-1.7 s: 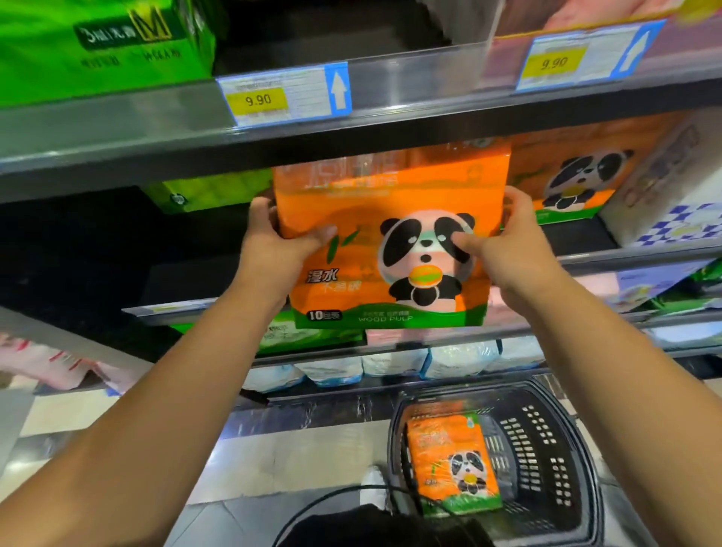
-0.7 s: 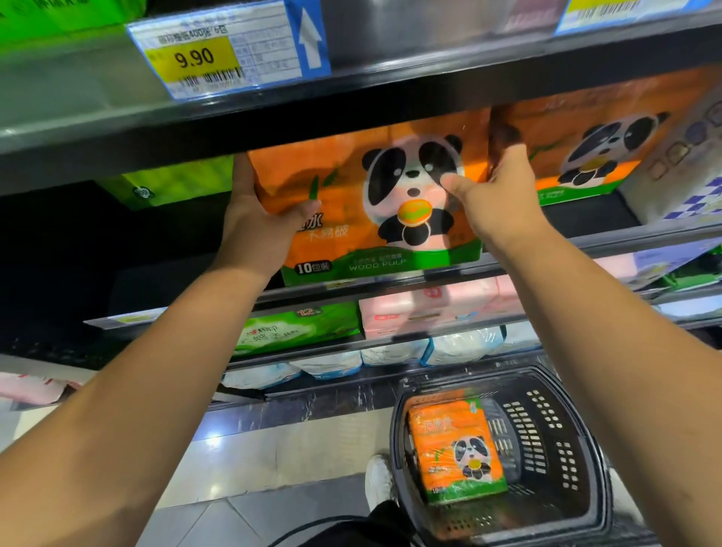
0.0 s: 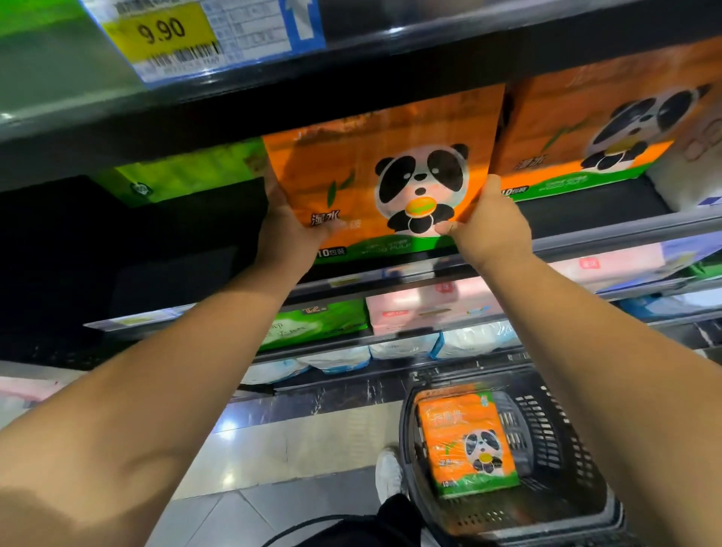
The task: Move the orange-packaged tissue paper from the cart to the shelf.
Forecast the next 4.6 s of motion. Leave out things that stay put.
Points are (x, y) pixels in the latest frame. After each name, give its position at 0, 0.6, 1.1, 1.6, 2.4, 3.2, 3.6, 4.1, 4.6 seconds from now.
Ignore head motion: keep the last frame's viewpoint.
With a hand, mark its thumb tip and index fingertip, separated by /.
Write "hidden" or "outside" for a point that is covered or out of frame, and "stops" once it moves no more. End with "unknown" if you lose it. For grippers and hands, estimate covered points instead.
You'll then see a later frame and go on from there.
orange panda tissue pack: (384, 175) (401, 156) (397, 178) stops
orange panda tissue pack: (466, 442) (466, 442) (466, 442) (466, 442) (471, 434) (466, 434) (466, 435) (485, 442) (546, 439)
left hand: (342, 220)/(281, 165) (361, 197)/(300, 166) (368, 267)/(316, 210) (484, 421)/(480, 356) (463, 444)/(439, 415) (452, 436)/(434, 435) (453, 434)/(428, 432) (479, 439)/(447, 428) (511, 426)/(484, 398)
right hand: (438, 222)/(476, 188) (452, 190)/(524, 165) (467, 238)/(509, 193) (536, 413)/(565, 367) (488, 453)/(513, 431) (483, 441)/(494, 438) (487, 442)/(502, 427) (511, 454)/(535, 441) (581, 469)/(605, 437)

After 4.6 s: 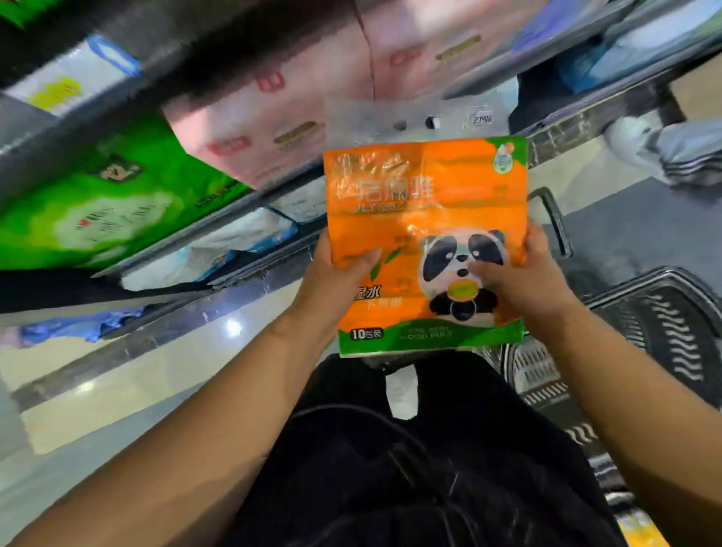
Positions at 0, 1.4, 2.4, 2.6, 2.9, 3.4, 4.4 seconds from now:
left hand: (380, 243)/(356, 222) outside unknown

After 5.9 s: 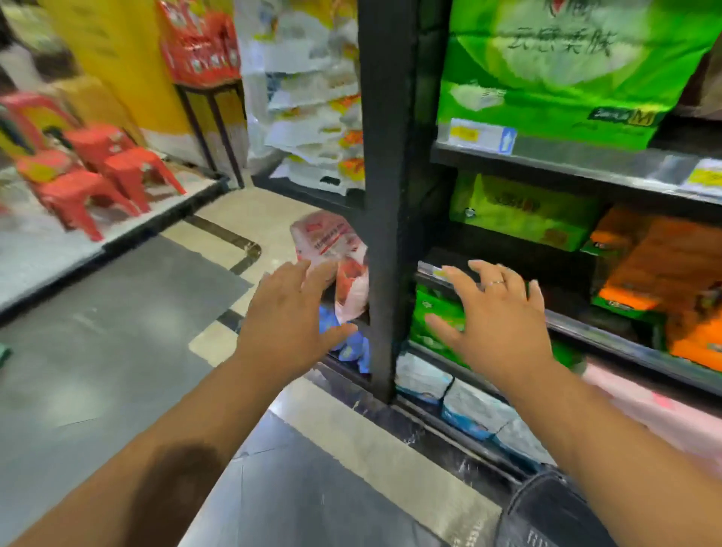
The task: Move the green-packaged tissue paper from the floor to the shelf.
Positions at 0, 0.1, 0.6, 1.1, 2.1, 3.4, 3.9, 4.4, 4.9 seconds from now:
left hand: (346, 320)/(313, 264) (281, 314)/(244, 257) (47, 289)/outside outside outside outside outside outside outside
right hand: (417, 305)/(435, 256) (350, 295)/(368, 244) (112, 259)/(127, 222) outside outside outside outside outside outside

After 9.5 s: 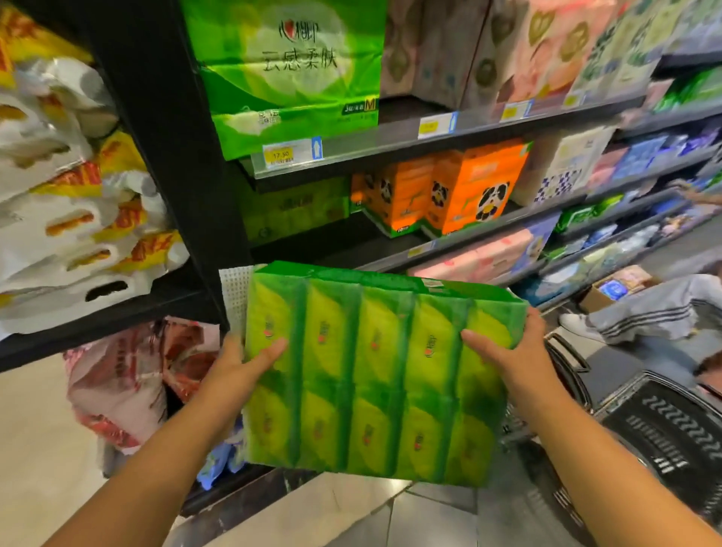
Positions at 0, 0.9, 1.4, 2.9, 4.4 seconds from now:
green tissue multipack: (378, 374) (386, 185) (384, 184) (332, 220) (315, 216)
left hand: (283, 333)/(264, 316) (318, 225)/(273, 226) (315, 235)/(288, 223) (324, 267)/(306, 237) (299, 257)/(287, 232)
right hand: (458, 337)/(504, 302) (439, 175)/(435, 150) (428, 187)/(426, 162) (365, 237)/(379, 213) (356, 249)/(347, 232)

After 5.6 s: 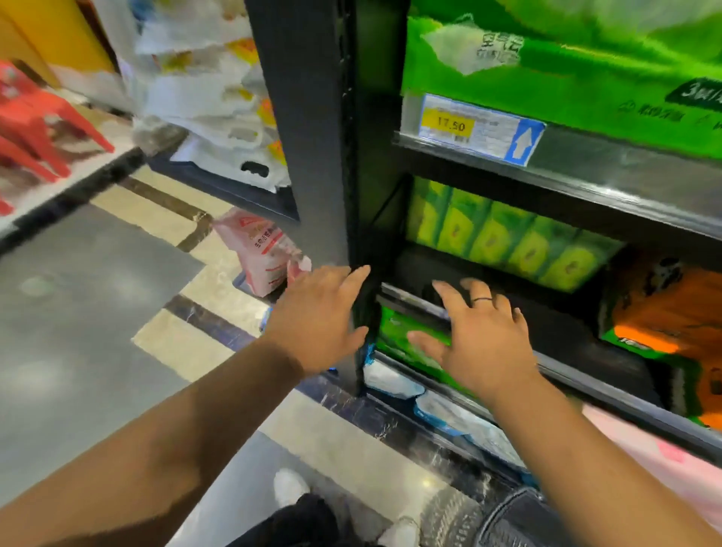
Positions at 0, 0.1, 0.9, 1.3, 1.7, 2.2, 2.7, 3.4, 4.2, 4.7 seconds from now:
left hand: (368, 323)/(362, 262) (331, 327)/(321, 266) outside outside outside outside outside outside outside outside
right hand: (409, 327)/(437, 274) (368, 327)/(394, 269) outside outside outside outside outside outside outside outside

